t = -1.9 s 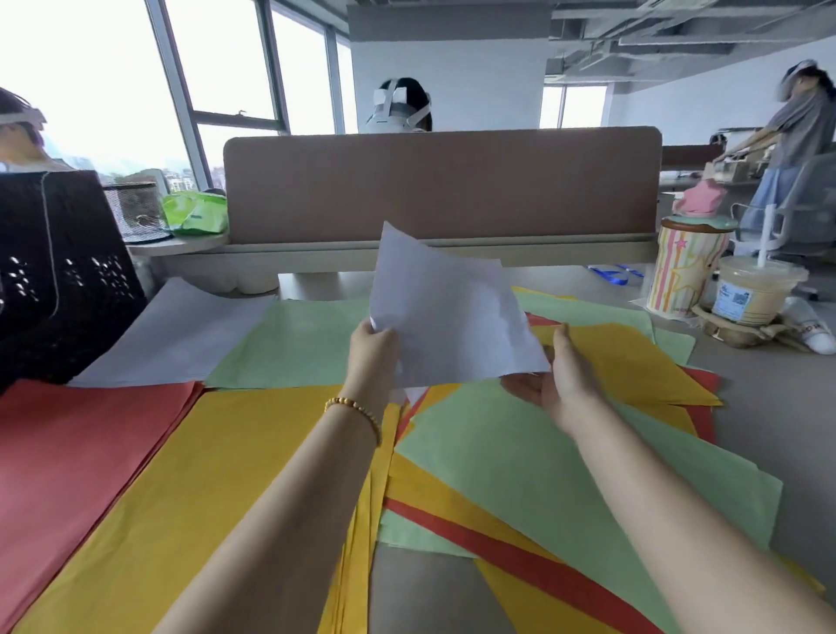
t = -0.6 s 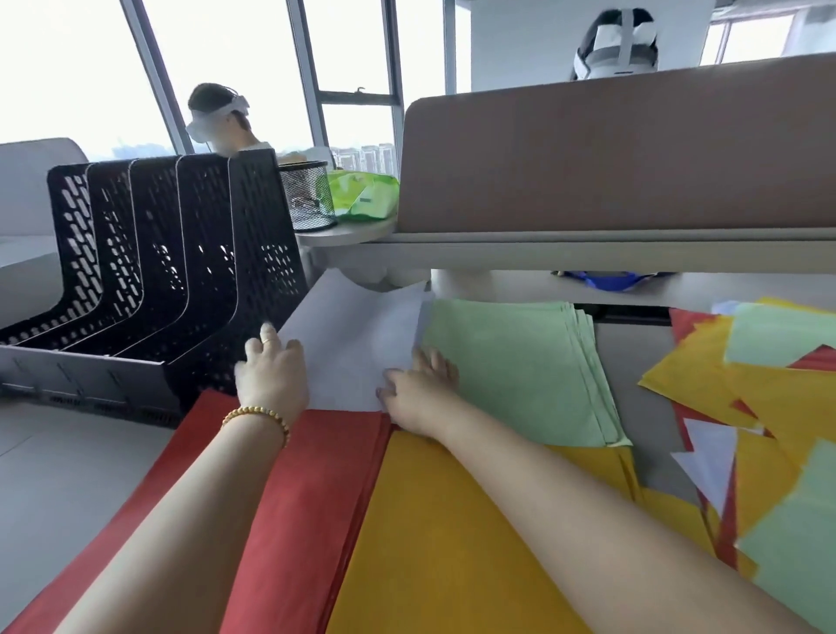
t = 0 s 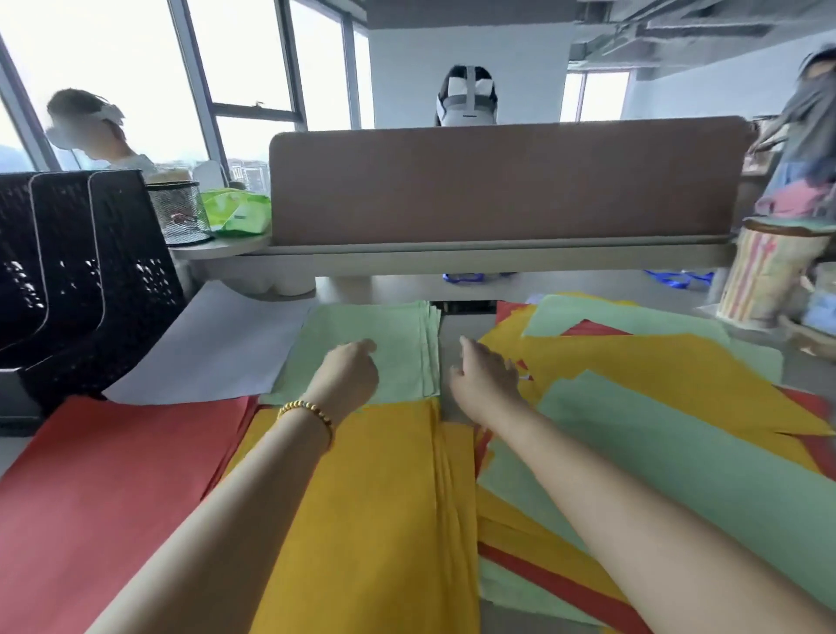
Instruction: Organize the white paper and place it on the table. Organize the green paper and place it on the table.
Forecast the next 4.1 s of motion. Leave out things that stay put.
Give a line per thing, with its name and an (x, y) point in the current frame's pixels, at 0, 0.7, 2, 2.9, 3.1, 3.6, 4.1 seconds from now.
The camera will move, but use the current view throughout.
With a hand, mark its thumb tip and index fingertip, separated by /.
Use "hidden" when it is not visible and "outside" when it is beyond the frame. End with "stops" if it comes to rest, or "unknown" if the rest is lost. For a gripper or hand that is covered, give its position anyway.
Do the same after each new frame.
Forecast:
green paper sheets: (679, 471) (682, 522) (627, 481) (605, 451) (604, 399) (399, 366) (358, 349)
left hand: (359, 359)/(372, 342) (561, 417)/(543, 398) (508, 414)/(527, 404) (493, 398)/(495, 375) (514, 356)/(523, 363) (335, 365)/(338, 330) (283, 352)/(304, 317)
right hand: (458, 365)/(462, 339) (648, 402)/(692, 423) (692, 418)/(669, 407) (643, 412)/(629, 412) (649, 400)/(628, 389) (460, 370)/(466, 339) (424, 359)/(411, 366)

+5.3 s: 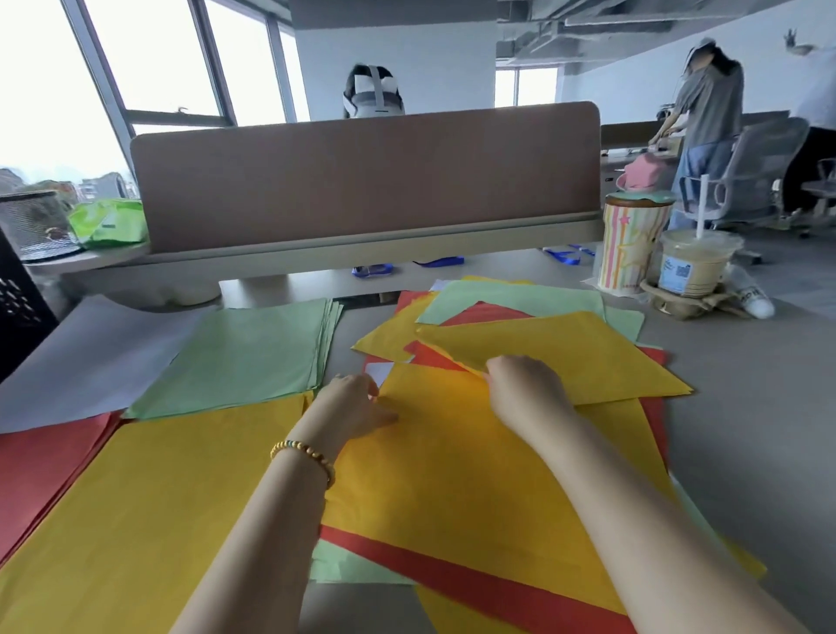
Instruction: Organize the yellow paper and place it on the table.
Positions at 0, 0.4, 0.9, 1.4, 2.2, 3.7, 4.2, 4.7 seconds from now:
yellow paper sheets: (483, 444) (449, 463) (489, 469) (494, 491) (453, 383) (158, 568) (111, 551) (111, 551)
red paper sheets: (470, 586) (470, 586) (470, 586) (470, 586) (470, 586) (470, 586) (470, 586) (520, 467)
left hand: (395, 408)/(374, 387) (349, 332)/(386, 390) (346, 403)/(357, 381) (377, 392)/(361, 377) (392, 383)/(390, 354) unknown
right hand: (506, 376)/(502, 391) (424, 416)/(441, 439) (506, 383)/(544, 375) (504, 409)/(528, 405) (504, 358)/(493, 356) (281, 462)/(274, 479) (303, 444)/(329, 467) (445, 437)/(475, 375)

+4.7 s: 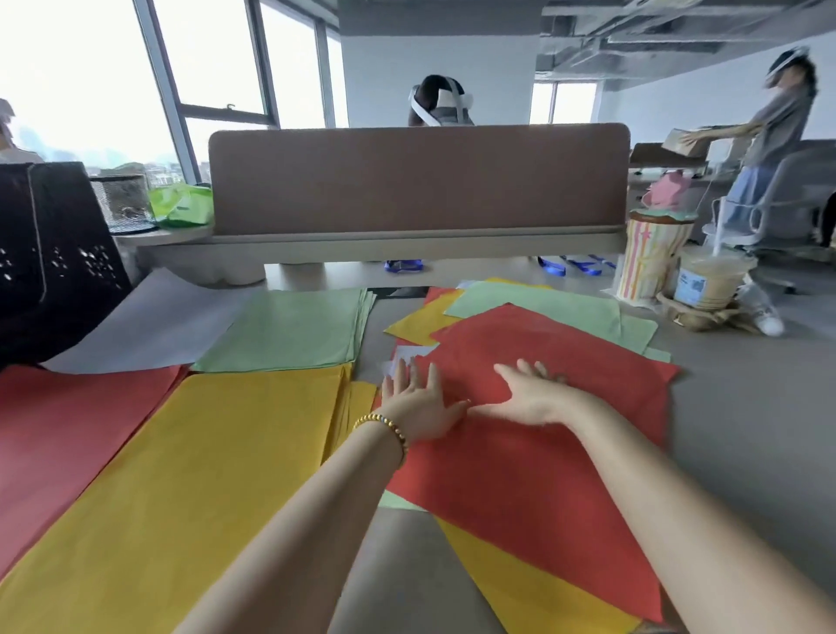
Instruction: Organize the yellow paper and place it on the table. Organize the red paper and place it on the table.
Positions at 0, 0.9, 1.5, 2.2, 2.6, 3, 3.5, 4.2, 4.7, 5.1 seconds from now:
red paper sheets: (529, 444) (515, 422) (509, 422) (480, 423) (480, 429) (489, 456) (469, 427) (466, 285) (445, 333) (229, 371)
left hand: (466, 398)/(433, 360) (406, 388)/(380, 397) (415, 355)/(404, 368) (369, 304)/(413, 345) (387, 372)/(392, 344) (412, 352)/(412, 353) (392, 345)/(400, 364) (360, 214)/(370, 247) (352, 265)/(365, 281) (155, 343)/(161, 374)
right hand: (465, 409)/(495, 361) (505, 393)/(502, 384) (522, 379)/(512, 373) (448, 346)/(437, 391) (532, 356)/(554, 346) (498, 369)/(508, 351) (506, 365)/(499, 367) (553, 229)/(546, 256) (542, 255)/(543, 285) (322, 346)/(311, 355)

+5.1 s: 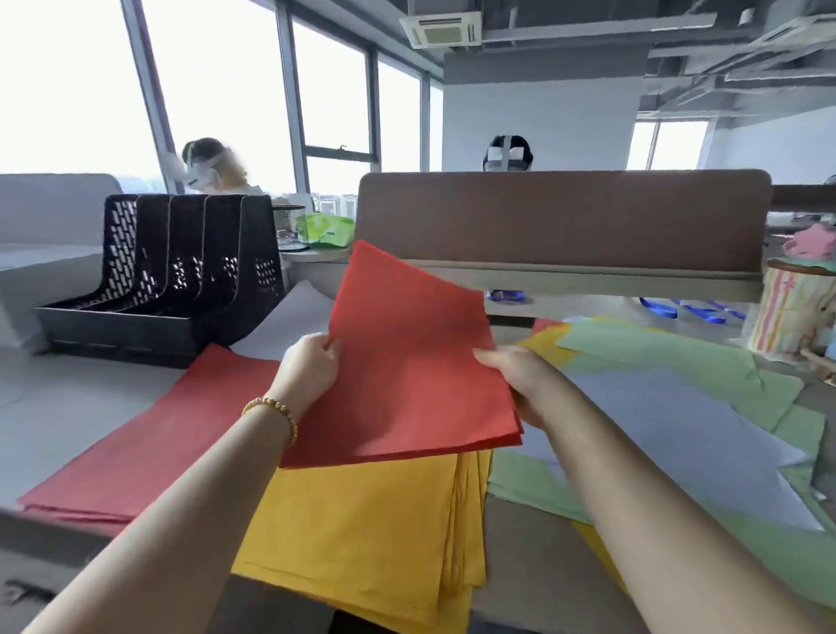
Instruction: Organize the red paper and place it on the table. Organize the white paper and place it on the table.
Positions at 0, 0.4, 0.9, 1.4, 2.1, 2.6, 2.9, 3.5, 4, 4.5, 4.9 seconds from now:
red paper sheets: (405, 366) (247, 390) (207, 437) (318, 383) stops
white paper sheets: (679, 438) (679, 438) (679, 438) (679, 438) (646, 420) (641, 377) (640, 414) (633, 406) (636, 433) (623, 454) (632, 322)
left hand: (336, 338)/(337, 363) (176, 400)/(194, 375) (128, 421)/(150, 416) (348, 372)/(355, 357) (635, 491)/(638, 433) (590, 387)/(569, 397) (613, 362)/(640, 400) (598, 374)/(602, 388) (557, 375)/(570, 379) (577, 408)/(572, 405) (554, 302)/(571, 299)
right hand: (469, 356)/(458, 363) (327, 382)/(320, 383) (275, 417)/(297, 406) (423, 382)/(423, 382) (667, 400)/(647, 399) (715, 368)/(711, 354) (705, 344)/(648, 369) (675, 401)/(668, 382) (689, 379)/(684, 386) (670, 398)/(679, 404) (710, 308)/(712, 335)

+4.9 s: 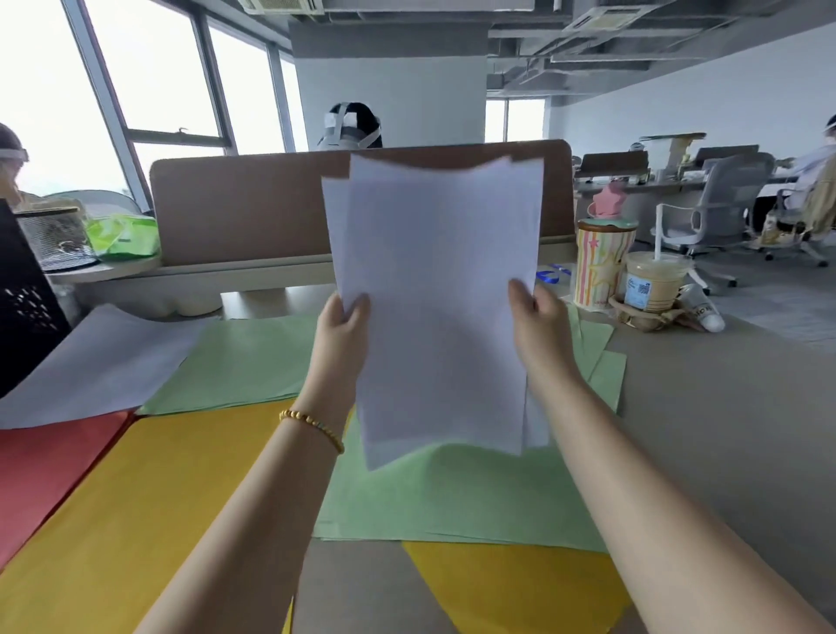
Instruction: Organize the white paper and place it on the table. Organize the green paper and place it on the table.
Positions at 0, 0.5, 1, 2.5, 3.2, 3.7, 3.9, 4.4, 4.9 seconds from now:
white paper sheets: (438, 311) (416, 298) (293, 328) (113, 364) stops
green paper sheets: (464, 497) (464, 497) (464, 497) (464, 497) (474, 472) (466, 490) (467, 501) (479, 419) (440, 397)
left hand: (367, 299)/(381, 294) (357, 265)/(360, 269) (219, 321)/(236, 330) (104, 385)/(112, 377) (395, 389)/(373, 384) (335, 361)/(352, 379) (336, 370)/(351, 379) (329, 342)/(359, 357) (378, 391)/(383, 390)
right hand: (513, 282)/(516, 310) (484, 248)/(512, 233) (357, 325)/(351, 340) (191, 366)/(200, 353) (436, 400)/(459, 368) (427, 408)/(446, 395) (441, 422)/(453, 399) (502, 335)/(515, 348) (498, 343)/(492, 351)

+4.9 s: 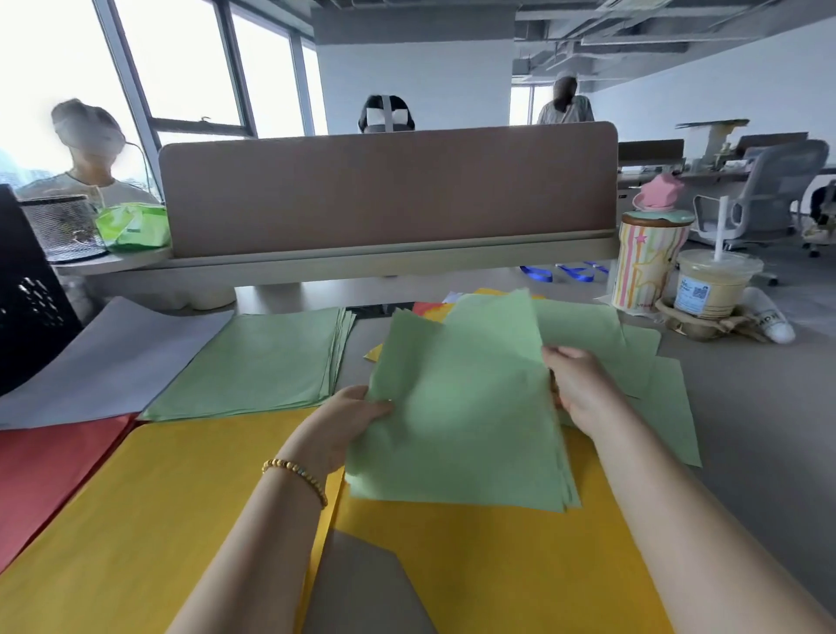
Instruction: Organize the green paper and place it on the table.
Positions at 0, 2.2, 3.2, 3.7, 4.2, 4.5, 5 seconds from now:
green paper sheets: (464, 408) (424, 435) (403, 357) (391, 332) (413, 337) (442, 359) (427, 456)
single green paper sheet: (581, 327) (581, 327) (581, 327) (522, 310) (492, 282) (518, 238) (412, 411)
left hand: (397, 404)/(401, 402) (365, 399)/(370, 409) (339, 358)/(343, 362) (351, 351)/(354, 342) (359, 354)/(365, 352) (364, 361)/(371, 372) (322, 359)/(366, 383)
right hand: (532, 352)/(525, 361) (515, 394)/(469, 407) (538, 367)/(520, 351) (493, 344)/(500, 335) (543, 328)/(533, 330) (562, 299)/(546, 315) (499, 407)/(470, 386)

